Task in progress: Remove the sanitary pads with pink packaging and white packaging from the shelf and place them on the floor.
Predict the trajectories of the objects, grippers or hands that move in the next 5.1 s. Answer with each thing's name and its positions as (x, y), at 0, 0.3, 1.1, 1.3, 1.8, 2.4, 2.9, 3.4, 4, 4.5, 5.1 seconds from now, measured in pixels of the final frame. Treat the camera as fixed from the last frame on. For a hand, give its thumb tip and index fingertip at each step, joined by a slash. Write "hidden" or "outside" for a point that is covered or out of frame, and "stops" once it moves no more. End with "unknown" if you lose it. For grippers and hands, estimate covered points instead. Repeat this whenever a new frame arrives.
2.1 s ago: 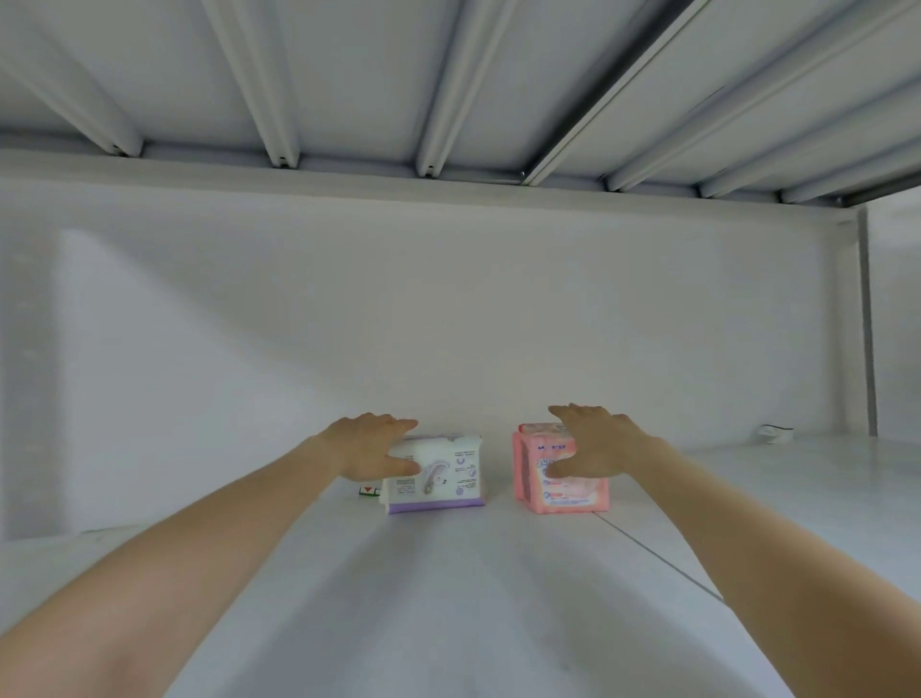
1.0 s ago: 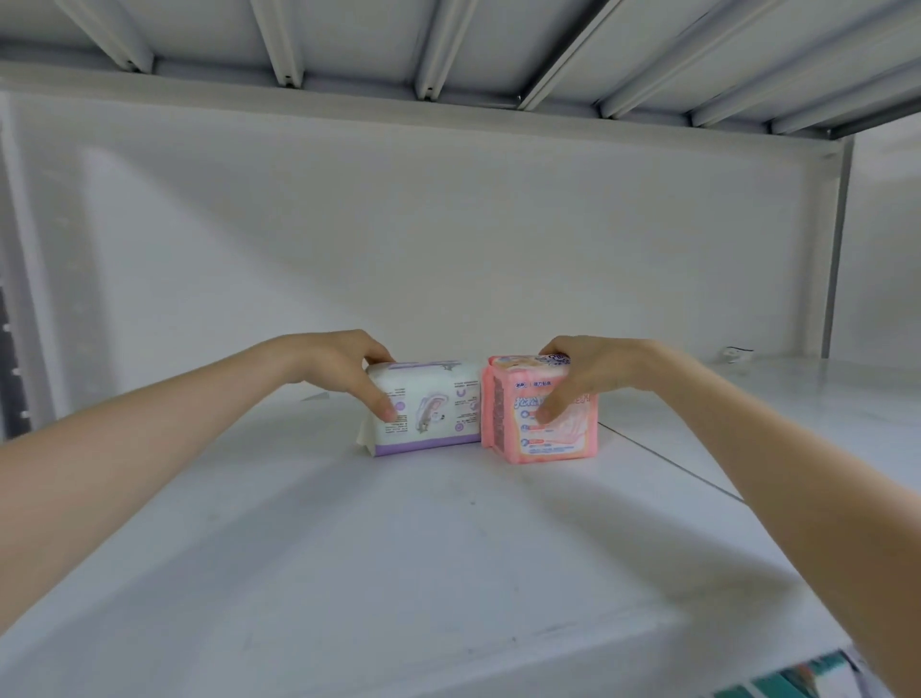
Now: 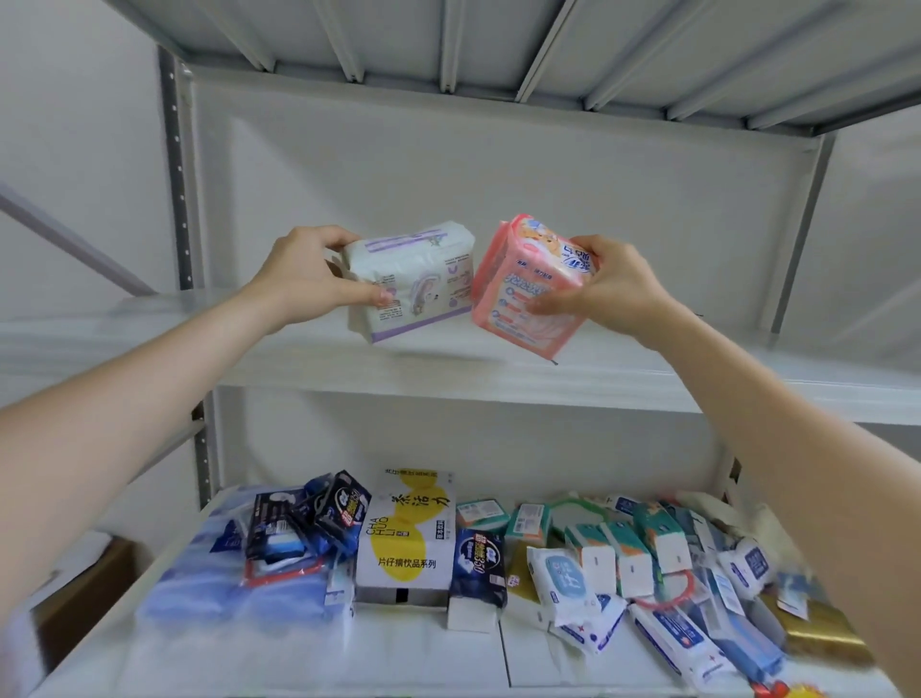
white and purple sanitary pad pack: (413, 281) (415, 346) outside outside outside outside outside outside outside stops
pink sanitary pad pack with bear: (534, 286) (581, 342) outside outside outside outside outside outside outside outside outside
left hand: (395, 300)/(374, 259) (386, 382)/(362, 315) outside outside outside outside outside outside outside outside outside
right hand: (528, 310)/(555, 266) (568, 379)/(603, 302) outside outside outside outside outside outside outside outside outside

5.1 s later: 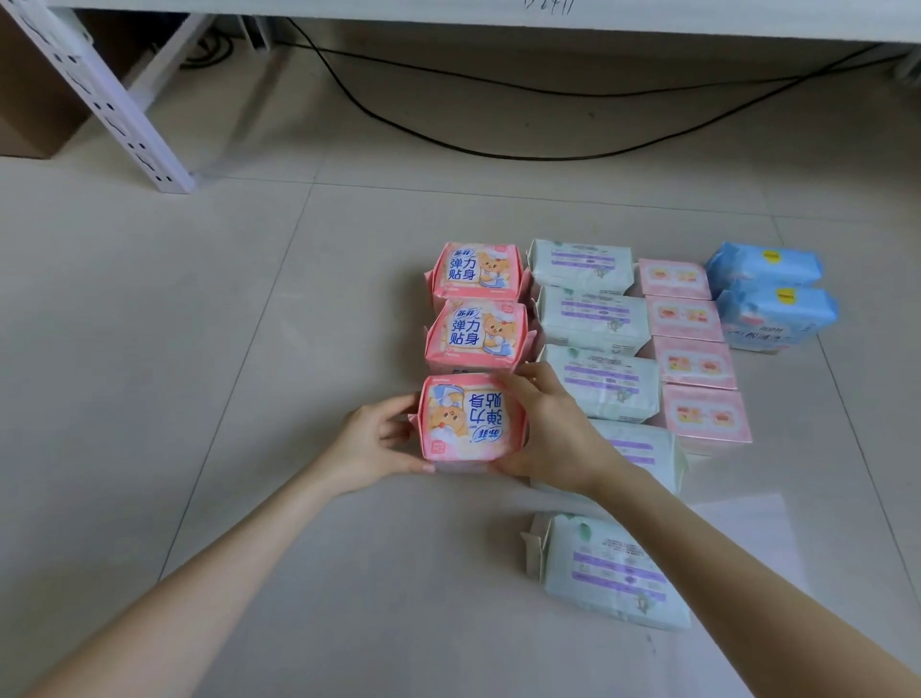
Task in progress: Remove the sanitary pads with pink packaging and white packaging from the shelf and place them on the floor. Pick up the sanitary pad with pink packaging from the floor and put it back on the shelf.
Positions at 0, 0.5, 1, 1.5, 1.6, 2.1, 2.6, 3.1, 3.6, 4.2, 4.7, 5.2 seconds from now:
pink sanitary pad pack with bear: (479, 272) (479, 272) (479, 272) (479, 272) (479, 272) (479, 272) (479, 272) (487, 262) (493, 253) (449, 225) (361, 89) hidden
pink sanitary pad pack with bear: (479, 332) (479, 332) (479, 332) (479, 332) (479, 332) (479, 332) (479, 332) (475, 329) (460, 327) (449, 292) (444, 163) hidden
left hand: (429, 474)/(433, 397) (427, 462)/(430, 386) (379, 470)/(377, 402) (416, 353)/(442, 235) (433, 252)/(449, 149) (440, 223)/(444, 158) (449, 295)/(449, 239) (460, 282)/(478, 216) (465, 275)/(483, 212) (429, 246)/(430, 199) (334, 116)/(334, 62) unknown
right hand: (484, 462)/(490, 366) (488, 448)/(508, 358) (538, 439)/(551, 372) (657, 341)/(668, 242) (646, 284)/(658, 190) (501, 284)/(558, 232) (463, 357)/(511, 306) (474, 364)/(510, 306) (462, 356)/(492, 291) (443, 326)/(483, 266) (439, 199)/(505, 132) unknown

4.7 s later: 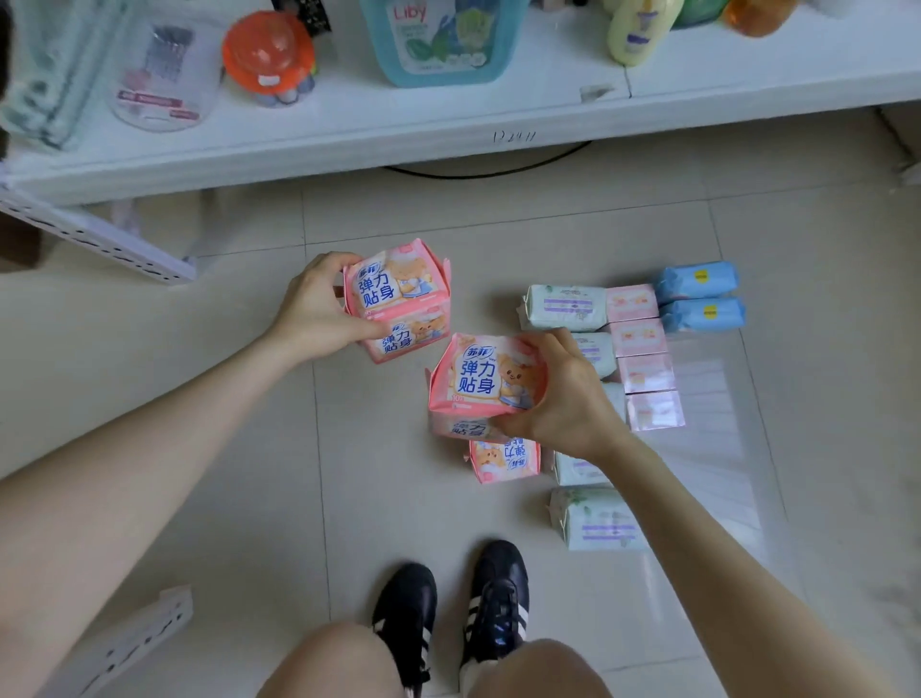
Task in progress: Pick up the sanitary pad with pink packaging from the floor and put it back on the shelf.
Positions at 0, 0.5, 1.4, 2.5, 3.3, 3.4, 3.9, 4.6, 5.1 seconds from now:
pink sanitary pad pack with bear: (399, 298) outside hidden hidden hidden hidden hidden hidden hidden
pink sanitary pad pack with bear: (486, 386) (672, 158) hidden hidden hidden hidden hidden hidden hidden
right hand: (493, 423)/(516, 342) (785, 255)/outside unknown

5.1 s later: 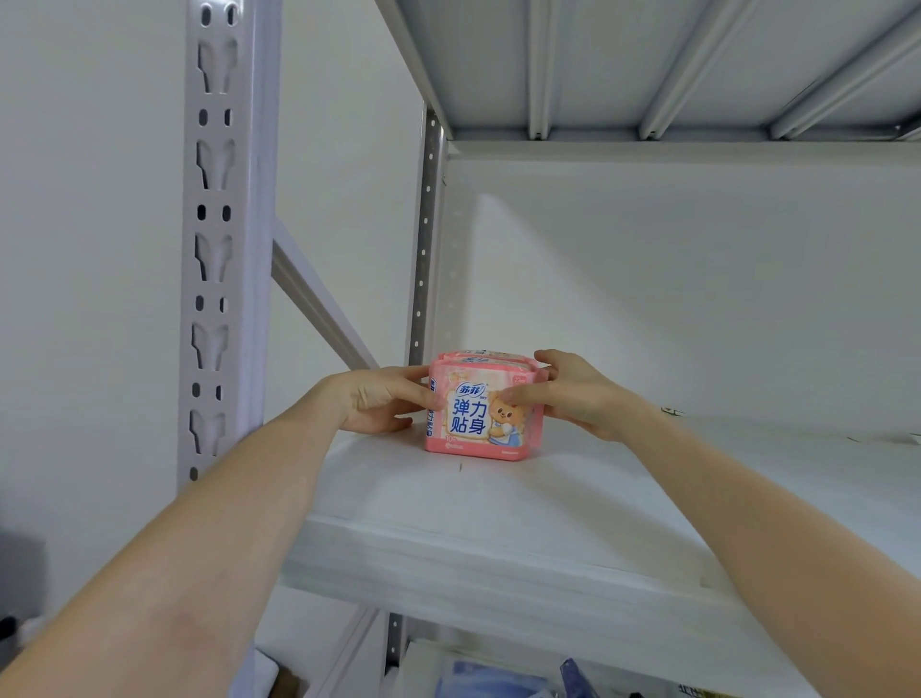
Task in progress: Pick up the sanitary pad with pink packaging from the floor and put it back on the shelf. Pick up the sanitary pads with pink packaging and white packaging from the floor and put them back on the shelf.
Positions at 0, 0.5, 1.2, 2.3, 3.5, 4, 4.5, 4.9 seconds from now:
left hand: (446, 413)/(465, 386) (445, 407)/(424, 377) (446, 555)/(431, 442) unknown
right hand: (503, 405)/(527, 370) (498, 395)/(550, 349) (669, 590)/(708, 480) unknown

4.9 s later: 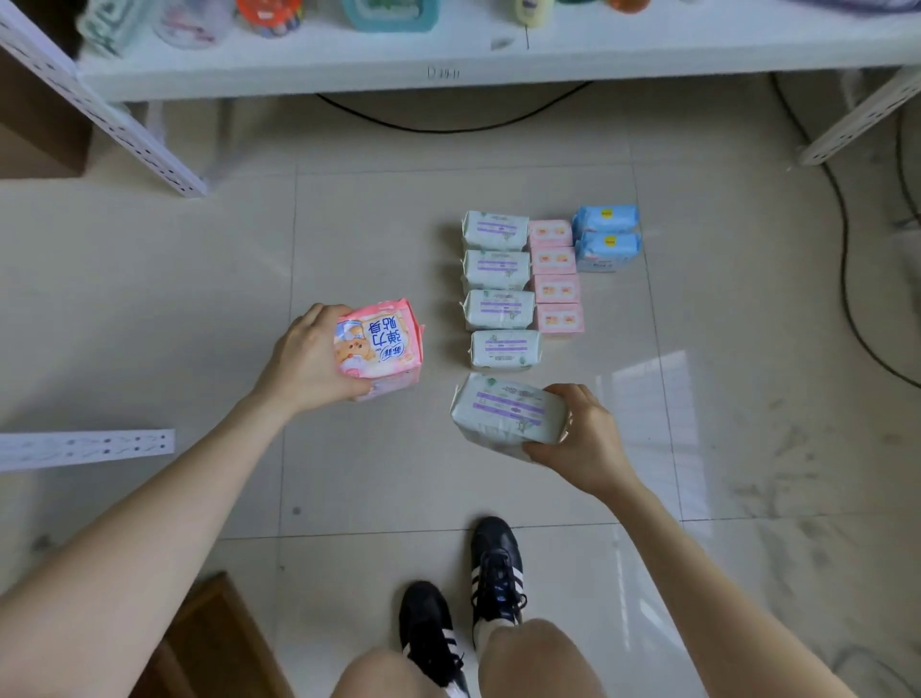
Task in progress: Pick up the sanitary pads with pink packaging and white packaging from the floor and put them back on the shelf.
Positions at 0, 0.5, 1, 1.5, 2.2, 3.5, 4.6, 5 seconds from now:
pink sanitary pad pack with bear: (378, 347) outside hidden hidden hidden hidden hidden hidden
left hand: (364, 385)/(355, 320) outside unknown
right hand: (525, 443)/(544, 393) (721, 232)/(743, 70) unknown

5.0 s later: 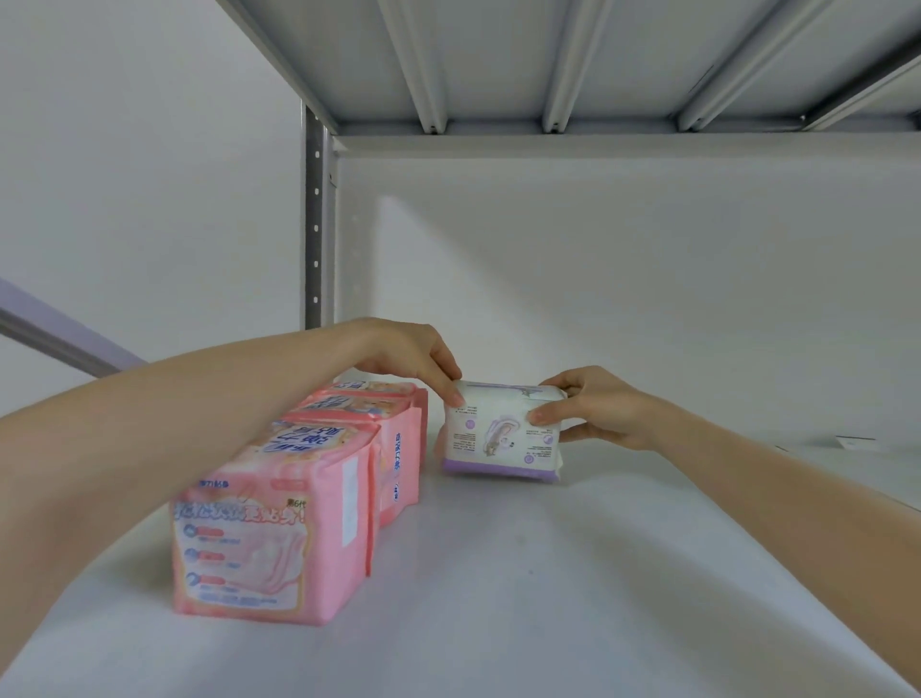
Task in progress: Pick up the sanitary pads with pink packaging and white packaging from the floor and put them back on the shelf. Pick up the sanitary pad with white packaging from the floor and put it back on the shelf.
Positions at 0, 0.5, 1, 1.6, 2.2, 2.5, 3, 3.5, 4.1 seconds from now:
white and purple sanitary pad pack: (502, 430) (500, 436) (499, 438) (504, 451) (504, 451) (504, 451) hidden hidden hidden
left hand: (459, 404)/(460, 388) (457, 418)/(460, 408) (468, 392)/(454, 362) (487, 457)/(469, 366) unknown
right hand: (532, 425)/(532, 404) (528, 430)/(532, 404) (539, 404)/(557, 371) (616, 455)/(630, 365) unknown

